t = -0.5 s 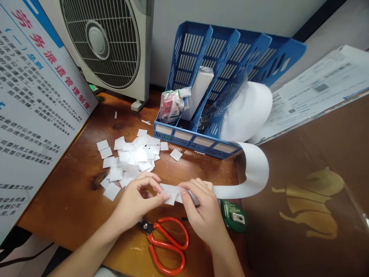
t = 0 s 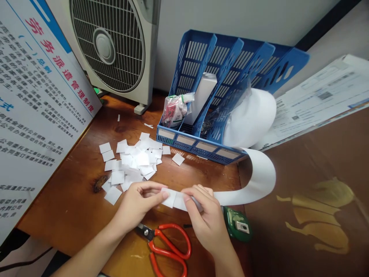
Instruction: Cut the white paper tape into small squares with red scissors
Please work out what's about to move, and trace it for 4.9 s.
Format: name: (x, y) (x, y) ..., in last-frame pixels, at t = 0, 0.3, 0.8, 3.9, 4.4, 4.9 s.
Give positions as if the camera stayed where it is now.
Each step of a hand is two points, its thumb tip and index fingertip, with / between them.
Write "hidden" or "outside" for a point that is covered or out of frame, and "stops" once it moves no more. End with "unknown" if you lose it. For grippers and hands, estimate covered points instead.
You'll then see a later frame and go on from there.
red-handled scissors: (162, 244) (162, 244) (162, 244) hidden hidden (156, 238)
small white paper square: (169, 198) (171, 198) (172, 203) (167, 202) (164, 200) (134, 163)
left hand: (171, 193)/(169, 189) (172, 192)/(170, 189) (175, 197)/(174, 194) (168, 197)/(167, 199) (167, 196)/(167, 197) (134, 164)/(134, 164)

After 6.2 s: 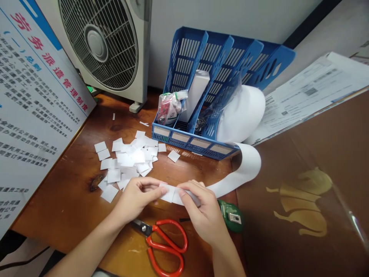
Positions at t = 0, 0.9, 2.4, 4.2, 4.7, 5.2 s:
red-handled scissors: (159, 239) (159, 239) hidden hidden hidden (176, 235)
long white paper tape strip: (224, 186) (225, 195) (212, 184) (215, 188) stops
small white paper square: (167, 193) (167, 194) (154, 181) (163, 196) stops
left hand: (170, 191)/(169, 188) (171, 194)/(169, 199) (160, 180)/(154, 188) (168, 194)/(163, 193) stops

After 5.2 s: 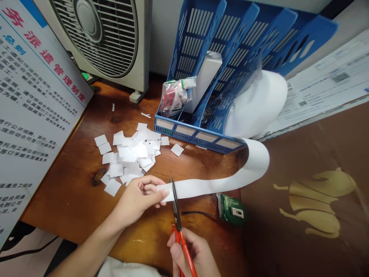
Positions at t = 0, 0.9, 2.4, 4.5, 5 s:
red-handled scissors: (179, 229) (156, 236) (165, 243) hidden hidden
small white paper square: (165, 192) (137, 164) (171, 197) (165, 197) (166, 198)
left hand: (172, 192)/(167, 190) (137, 165)/(136, 172) (173, 192)/(175, 192) (166, 194)/(167, 193) (167, 195)/(169, 195)
right hand: (172, 239)/(169, 251) (174, 223)/(169, 226) (177, 189)/(175, 197) unknown

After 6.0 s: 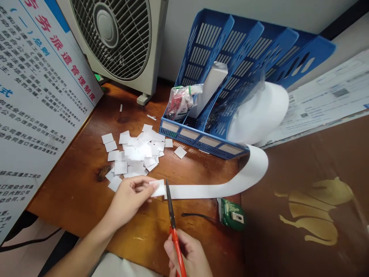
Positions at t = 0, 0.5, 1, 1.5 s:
red-handled scissors: (174, 229) (153, 228) (159, 236) (159, 236)
small white paper square: (157, 188) (134, 151) (164, 205) (168, 197)
left hand: (159, 182)/(158, 184) (132, 151)/(131, 164) (164, 200)/(158, 203) (171, 193)/(162, 187)
right hand: (161, 236)/(169, 252) (165, 232)/(161, 227) (181, 190)/(177, 194) (179, 195)/(171, 198)

